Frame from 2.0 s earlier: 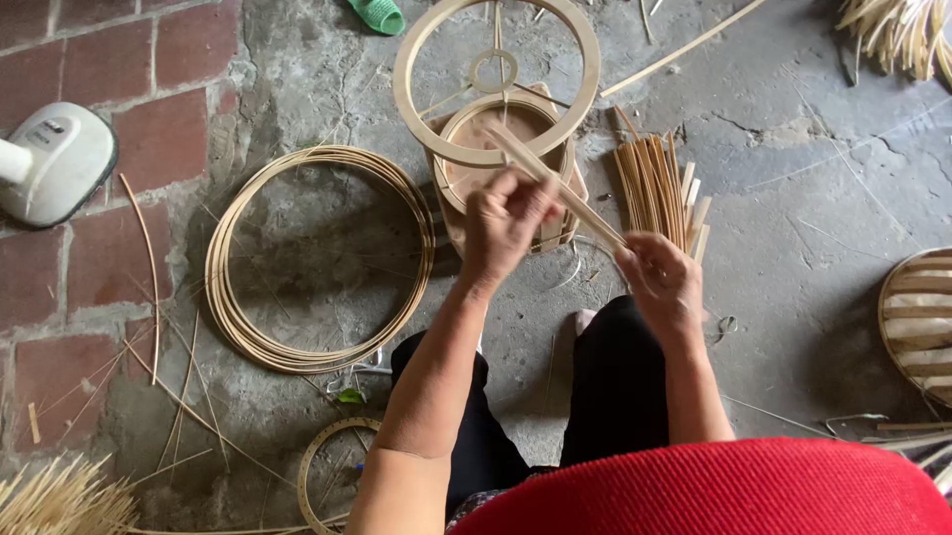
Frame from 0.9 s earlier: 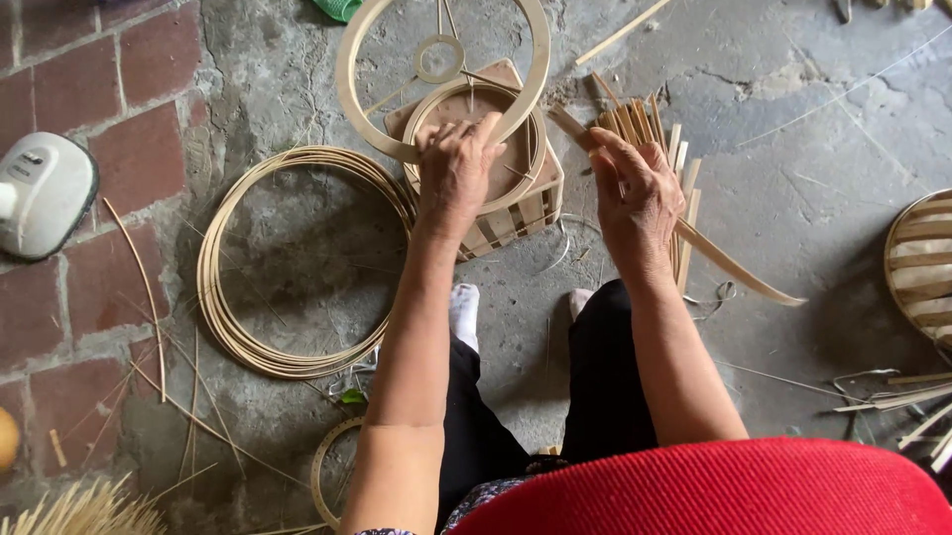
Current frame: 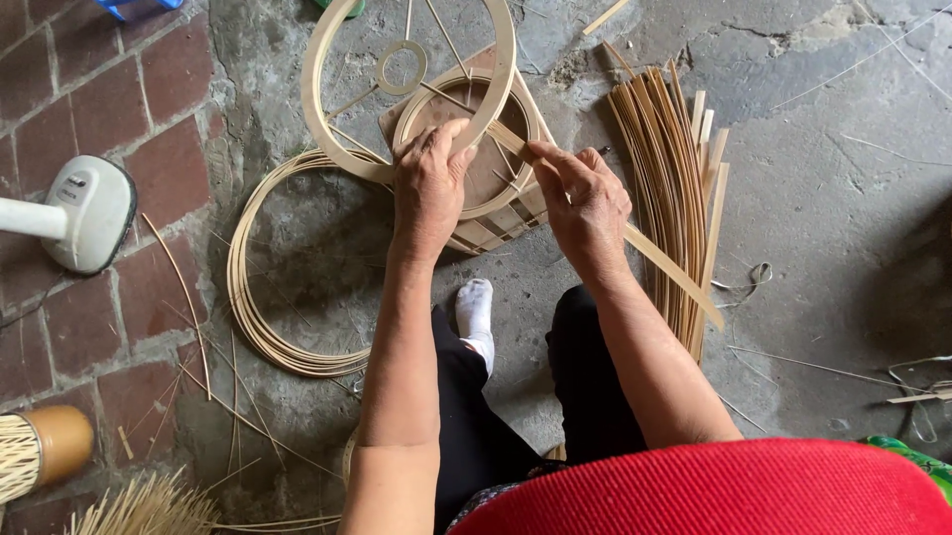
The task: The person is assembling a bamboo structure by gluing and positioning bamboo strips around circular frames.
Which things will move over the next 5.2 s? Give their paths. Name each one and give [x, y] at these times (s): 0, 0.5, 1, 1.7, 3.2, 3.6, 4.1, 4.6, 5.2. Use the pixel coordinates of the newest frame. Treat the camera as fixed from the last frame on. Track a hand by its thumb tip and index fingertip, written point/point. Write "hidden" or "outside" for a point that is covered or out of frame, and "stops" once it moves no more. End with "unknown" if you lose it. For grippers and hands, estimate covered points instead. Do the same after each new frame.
round wooden lampshade frame with wire spokes: [419, 89] [421, 90] [412, 95] [412, 89] [409, 117] [415, 119] [412, 120] [403, 125] [405, 131]
long flat bamboo strip: [619, 223] [631, 228] [646, 246] [666, 240] [609, 255] [599, 256] [599, 259] [650, 288] [591, 259]
left hand: [473, 146]/[463, 121] [474, 147]/[465, 129] [479, 145]/[465, 136] [476, 138]/[466, 128] [464, 176]/[454, 164] stops
right hand: [536, 168]/[536, 145] [534, 167]/[533, 146] [529, 170]/[531, 152] [530, 162]/[514, 152] [515, 189]/[511, 173] [509, 191]/[507, 173] [507, 193]/[500, 173] [500, 191]/[501, 176] [492, 185]/[494, 171]

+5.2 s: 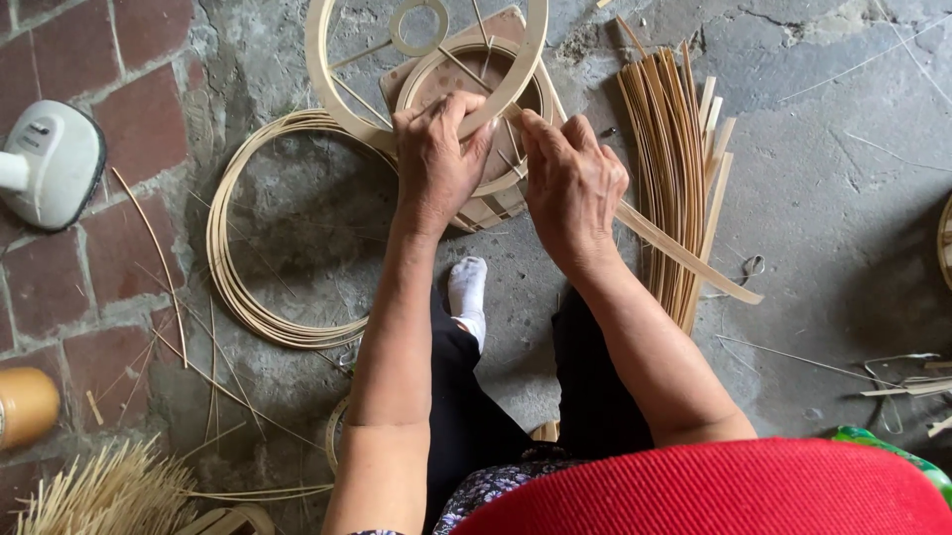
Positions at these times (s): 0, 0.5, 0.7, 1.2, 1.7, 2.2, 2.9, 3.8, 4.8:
round wooden lampshade frame with wire spokes: [433, 62] [436, 59] [448, 54] [474, 51] [486, 48] [483, 51] [482, 51] [481, 54] [493, 78]
long flat bamboo strip: [632, 220] [632, 206] [616, 215] [637, 227] [643, 220] [636, 228] [633, 229] [635, 231] [565, 193]
left hand: [493, 119]/[482, 107] [489, 125]/[478, 105] [492, 131]/[483, 115] [512, 141]/[499, 123] [521, 138]/[507, 128] [519, 142]/[507, 129] [522, 139]/[508, 129] [522, 141]/[509, 131] [448, 110]/[440, 92]
right hand: [527, 132]/[530, 116] [587, 174]/[606, 131] [594, 208]/[613, 165] [592, 215]/[602, 170] [601, 204]/[602, 170] [597, 214]/[598, 180] [597, 214]/[598, 182] [596, 214]/[597, 181] outside

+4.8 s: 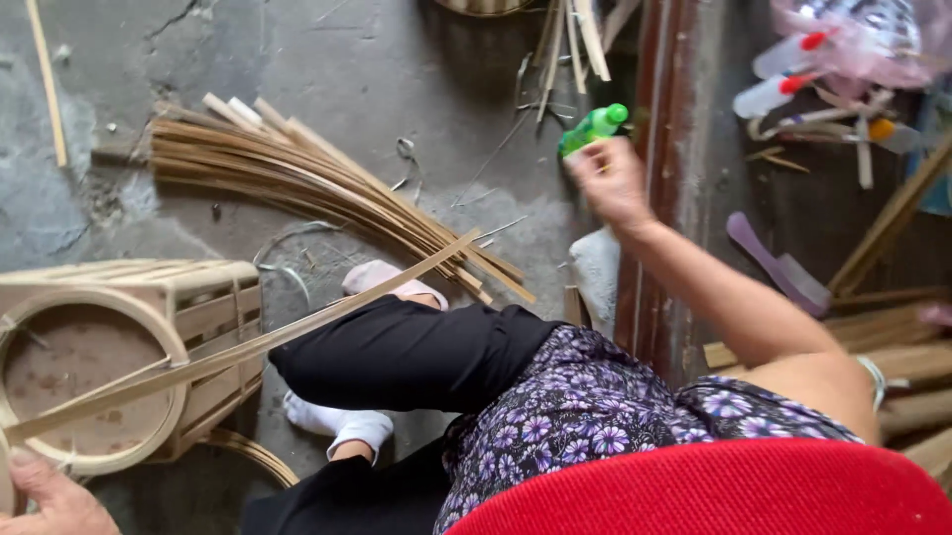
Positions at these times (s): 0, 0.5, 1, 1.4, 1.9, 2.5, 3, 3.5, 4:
round wooden lampshade frame with wire spokes: [45, 401] [55, 393] outside outside outside outside outside stops
long flat bamboo strip: [253, 345] [270, 332] [291, 321] [276, 349] [250, 342] stops
white glue bottle with red nozzle: [769, 97] [792, 97] [647, 36] [121, 324] outside outside outside outside outside
left hand: [46, 476]/[16, 478] [63, 451]/[41, 452] [69, 435]/[44, 432] [25, 453]/outside [18, 455]/[12, 460] [19, 456]/[5, 461] [13, 459]/[3, 463] stops
right hand: [572, 157]/[585, 150] [759, 99]/[819, 81] [644, 55]/[648, 7] [200, 289]/[142, 248] [70, 394]/outside [38, 401]/outside [22, 429]/outside [11, 416]/outside [14, 434]/outside

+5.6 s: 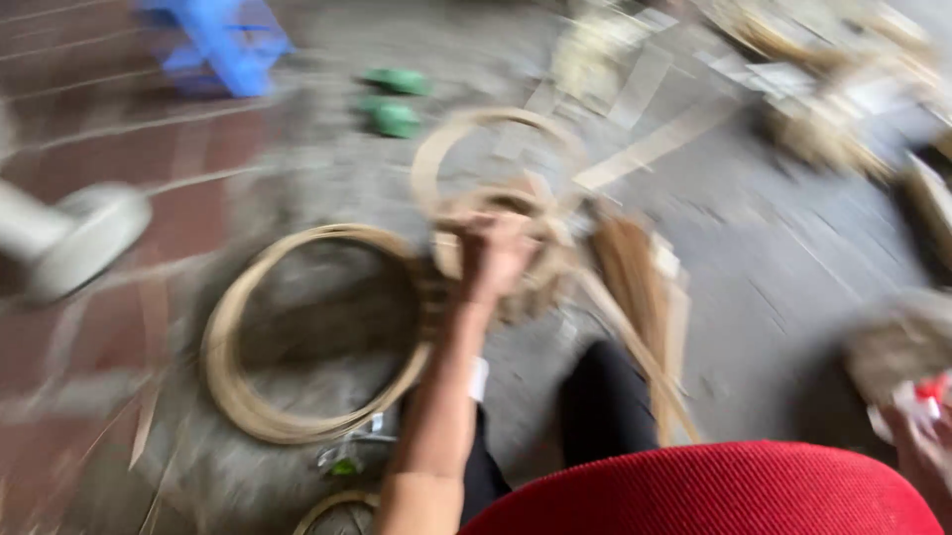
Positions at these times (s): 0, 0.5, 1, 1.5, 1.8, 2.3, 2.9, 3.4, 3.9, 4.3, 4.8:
round wooden lampshade frame with wire spokes: [498, 181] [511, 190] [514, 191] [503, 184] [486, 176] [442, 222] stops
long flat bamboo strip: [632, 342] [614, 307] [644, 340] [638, 338] [643, 325] [567, 317] stops
white glue bottle with red nozzle: [922, 404] outside outside hidden hidden hidden hidden hidden hidden hidden hidden
thin bamboo hoop: hidden hidden hidden hidden hidden hidden hidden hidden [282, 358] [272, 363] [214, 351]
left hand: [531, 235]/[529, 221] [485, 236]/[486, 221] [525, 247]/[518, 226] [522, 247]/[514, 221] [504, 230]/[492, 203] [356, 377]/[351, 380] [383, 444]/[370, 432] [390, 430]/[380, 421] [356, 425]/[358, 424] [342, 427]/[343, 419] [288, 426]/[284, 428]
right hand: [883, 416]/[921, 411] outside outside outside [877, 438]/[883, 436] [602, 428]/[605, 426] [427, 312]/[423, 306] [420, 324]/[414, 319] [424, 329]/[416, 325] [426, 330]/[420, 324] [442, 290]/[443, 260]

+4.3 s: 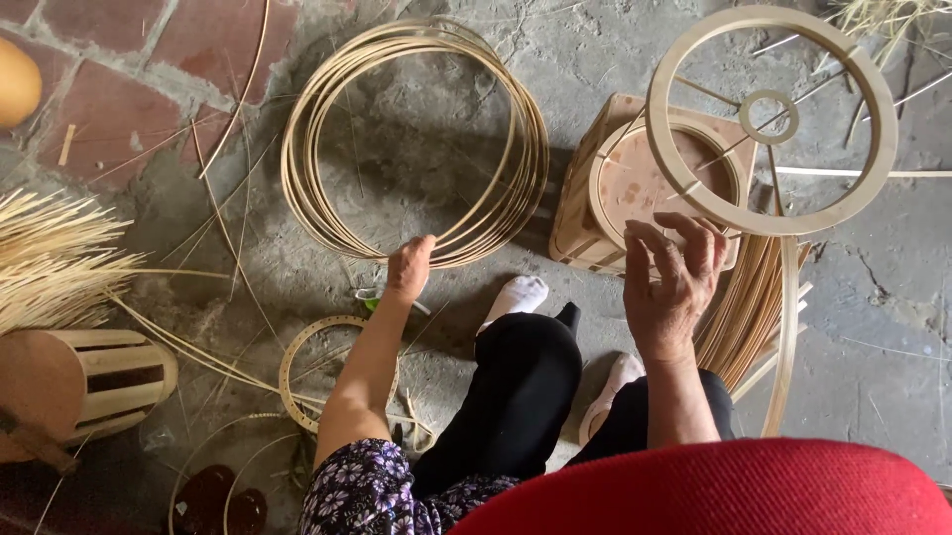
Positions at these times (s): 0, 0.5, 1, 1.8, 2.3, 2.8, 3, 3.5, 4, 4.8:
round wooden lampshade frame with wire spokes: [751, 131] [751, 131] [763, 107] [834, 99] [789, 124] [776, 138] [770, 131] [770, 131] [747, 158] [713, 162]
long flat bamboo strip: [787, 334] [787, 334] [784, 330] [941, 378] [909, 393] [889, 397] [870, 368] [762, 331] [715, 314] [774, 369]
thin bamboo hoop: [405, 143] [386, 97] [311, 28] [563, 120] [688, 132] [687, 153] [688, 139] [735, 126] [720, 141] [696, 159]
left hand: [427, 242]/[432, 236] [406, 216]/[402, 216] [392, 202]/[393, 212] [530, 274]/[534, 271] [589, 276]/[596, 276] [606, 267]/[605, 268] [620, 249]/[615, 253] [656, 244]/[655, 247] [676, 221]/[690, 207] [661, 220]/[666, 226]
right hand: [629, 235]/[633, 227] [669, 205]/[709, 177] [655, 150]/[681, 136] [778, 127]/[797, 117] [716, 166]/[738, 149] [695, 227]/[747, 186] [776, 389]/[875, 380] [718, 471]/[788, 469] [718, 428]/[721, 435] [727, 331]/[720, 316]

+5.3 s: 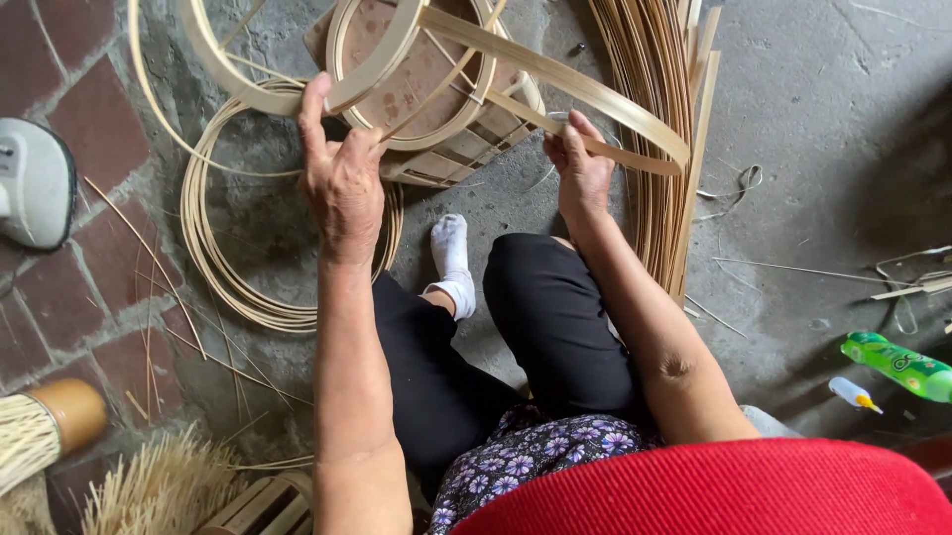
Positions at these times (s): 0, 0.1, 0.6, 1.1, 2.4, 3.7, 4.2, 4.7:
round wooden lampshade frame with wire spokes: [342, 37] [341, 32] [340, 32] [337, 35] [300, 12] outside outside outside
long flat bamboo strip: [662, 134] [658, 135] [665, 141] [664, 142] [675, 108] [372, 251] [222, 223] [182, 212]
thin bamboo hoop: [312, 52] [326, 47] [339, 48] [347, 54] [348, 31] outside [337, 20] [345, 13]
left hand: [378, 133]/[381, 132] [379, 133]/[380, 130] [385, 139]/[380, 131] [381, 144]/[379, 134] [383, 240]/[376, 230] [357, 56]/[360, 49] [312, 50]/[331, 65] [339, 46]/[350, 40]
right hand: [573, 126]/[573, 111] [571, 127]/[572, 112] [563, 129]/[566, 110] [557, 138]/[570, 112] [598, 10]/[588, 13] [518, 116]/[512, 123] [489, 164]/[485, 163] [493, 164]/[490, 163]

